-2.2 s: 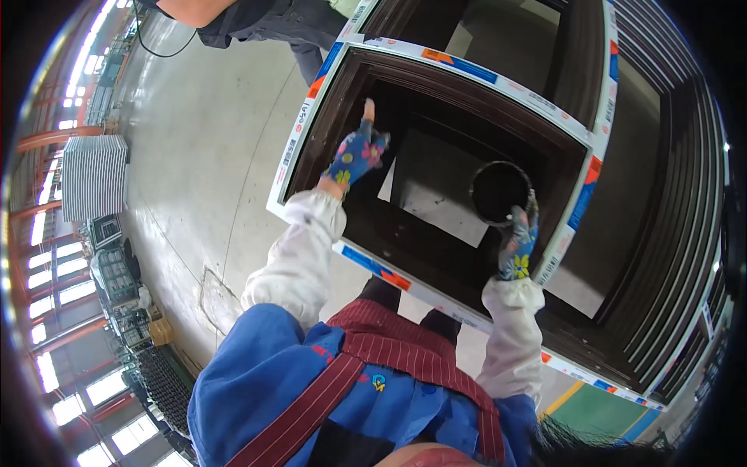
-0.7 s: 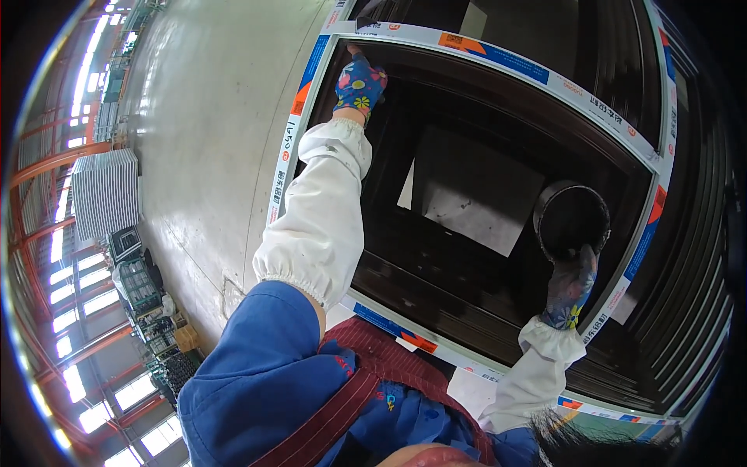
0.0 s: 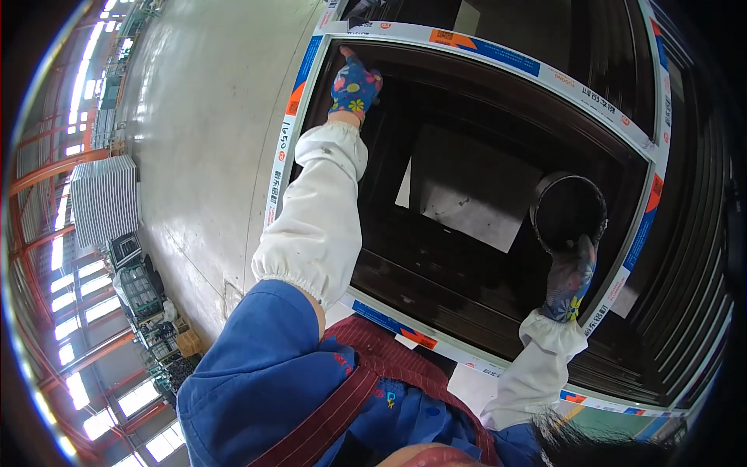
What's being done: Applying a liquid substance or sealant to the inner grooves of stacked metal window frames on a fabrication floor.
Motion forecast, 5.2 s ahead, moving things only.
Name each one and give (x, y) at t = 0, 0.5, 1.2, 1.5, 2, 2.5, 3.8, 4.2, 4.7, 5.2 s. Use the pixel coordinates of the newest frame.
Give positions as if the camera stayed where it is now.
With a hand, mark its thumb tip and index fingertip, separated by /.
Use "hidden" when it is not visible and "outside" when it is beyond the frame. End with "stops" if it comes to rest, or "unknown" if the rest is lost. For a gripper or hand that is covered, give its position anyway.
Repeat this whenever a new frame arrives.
round metal cup of dark sealant: (568, 214) (562, 212) (562, 213) (569, 219) (567, 218) (565, 216) (557, 215) (557, 217) (661, 283) (663, 279)
left hand: (375, 75)/(338, 52) (526, 236)/(540, 206) (390, 101)/(361, 69) (388, 80)/(354, 54) (383, 95)/(348, 69) (377, 80)/(363, 73) (477, 148)/(483, 118) (521, 262)/(530, 238) (558, 187)/(591, 167) (598, 192)/(640, 170)
right hand: (577, 251)/(581, 234) (575, 243)/(579, 227) (584, 247)/(578, 229) (579, 255)/(583, 240) (579, 255)/(583, 239) (579, 251)/(579, 238) (576, 247)/(579, 233) (578, 242)/(578, 223) (652, 322)/(664, 313) (656, 306)/(665, 302)

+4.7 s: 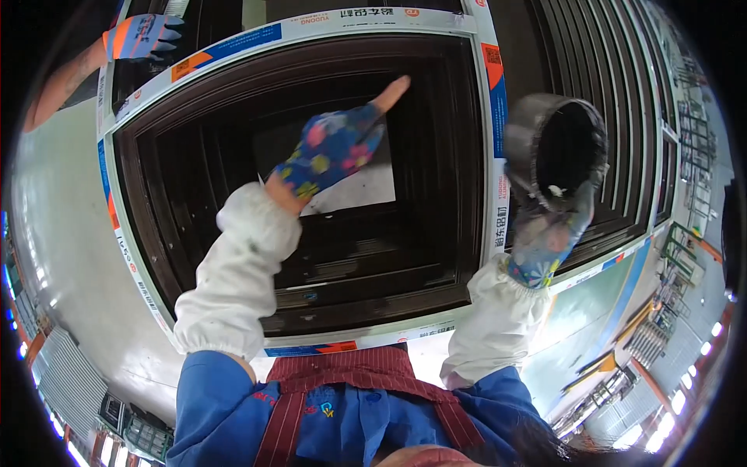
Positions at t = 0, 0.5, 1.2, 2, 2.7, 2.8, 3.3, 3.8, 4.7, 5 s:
round metal cup of dark sealant: (557, 147) (560, 139) (552, 134) (552, 134) (548, 126) (547, 126) (552, 134) (552, 135) (560, 135) (562, 136)
left hand: (371, 127)/(396, 84) (432, 99)/(466, 51) (433, 94)/(453, 46) (414, 97)/(438, 48) (544, 186)/(536, 157) (549, 183)/(532, 163) (436, 90)/(449, 50) (502, 140)/(504, 103) (420, 95)/(442, 55) (418, 104)/(439, 61)
right hand: (570, 192)/(581, 173) (568, 169)/(576, 158) (570, 170)/(565, 156) (565, 172)/(564, 157) (559, 160)/(557, 150) (560, 166)/(561, 155) (571, 169)/(566, 152) (566, 170)/(568, 154) (576, 172)/(578, 159) (573, 175)/(579, 161)

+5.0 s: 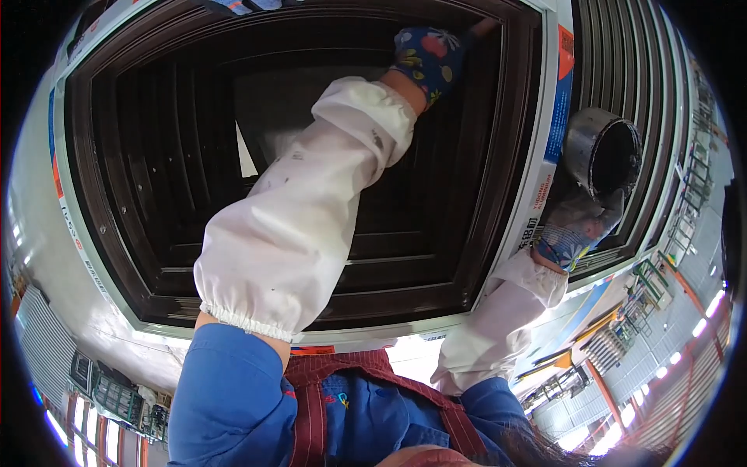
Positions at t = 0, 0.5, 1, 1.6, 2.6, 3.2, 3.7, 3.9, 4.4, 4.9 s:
round metal cup of dark sealant: (602, 153) (600, 152) (597, 151) (600, 152) (608, 180) (577, 282) (524, 369) (505, 369) (489, 374) (487, 372)
left hand: (450, 70)/(490, 29) (458, 59)/(478, 25) (447, 52)/(442, 51) (446, 61)/(468, 21) (559, 265)/(611, 242) (447, 297)/(458, 292) (410, 269)/(415, 271) (429, 280)/(436, 277) (408, 269)/(415, 268) (414, 281)/(432, 282)
right hand: (605, 199)/(612, 184) (610, 197)/(613, 181) (599, 199)/(611, 184) (614, 201)/(611, 183) (592, 223)/(613, 206) (584, 319)/(590, 285) (523, 397)/(534, 374) (505, 399)/(513, 377) (482, 399)/(494, 382) (484, 397)/(492, 380)

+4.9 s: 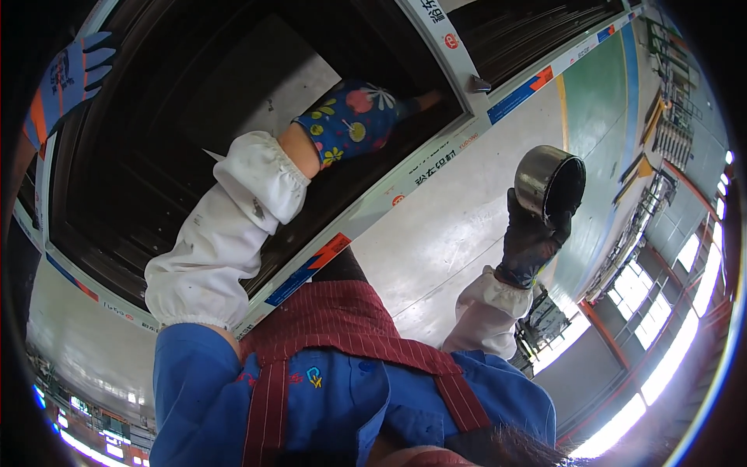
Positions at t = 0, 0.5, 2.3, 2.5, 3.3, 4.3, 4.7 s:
round metal cup of dark sealant: (551, 182) (552, 182) (270, 98) (409, 13) outside outside outside
left hand: (386, 126)/(405, 116) (376, 130)/(400, 117) (237, 207)/(233, 142) (192, 141)/(218, 95) (373, 127)/(368, 127) (387, 117)/(380, 120) (366, 114)/(379, 106)
right hand: (564, 212)/(564, 190) (550, 208)/(567, 193) (323, 101)/(331, 69) (442, 49)/outside (544, 25)/(557, 16) (545, 15)/(548, 3) (516, 9)/(548, 6)

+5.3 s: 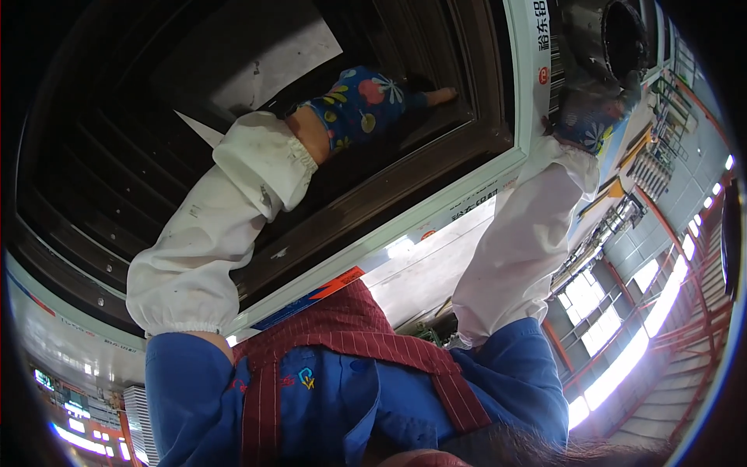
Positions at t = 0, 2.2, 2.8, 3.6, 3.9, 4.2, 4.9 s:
round metal cup of dark sealant: (605, 37) outside outside outside outside outside outside
left hand: (393, 104)/(438, 93) (352, 141)/(208, 52) (199, 208)/(127, 238) (158, 291)/(178, 318) (163, 288)/(183, 314) (169, 290)/(189, 326) (163, 284)/(185, 313)
right hand: (596, 61)/(626, 70) outside outside outside outside outside outside

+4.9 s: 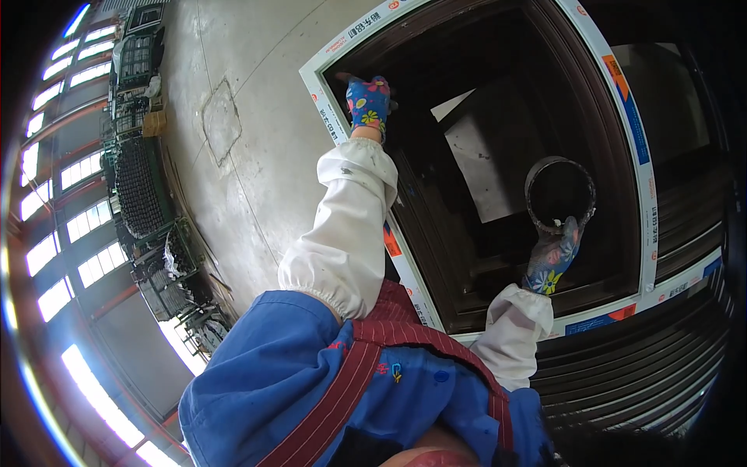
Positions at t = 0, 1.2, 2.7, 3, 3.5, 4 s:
left hand: (380, 79)/(337, 78) (511, 172)/(518, 133) (379, 85)/(368, 91) (463, 161)/(453, 129) (499, 167)/(503, 148) (372, 95)/(362, 88)
right hand: (555, 228)/(568, 218) (574, 231)/(575, 209) (567, 223)/(572, 205) (567, 221)/(572, 206) (566, 225)/(573, 212) (552, 255)/(563, 228)

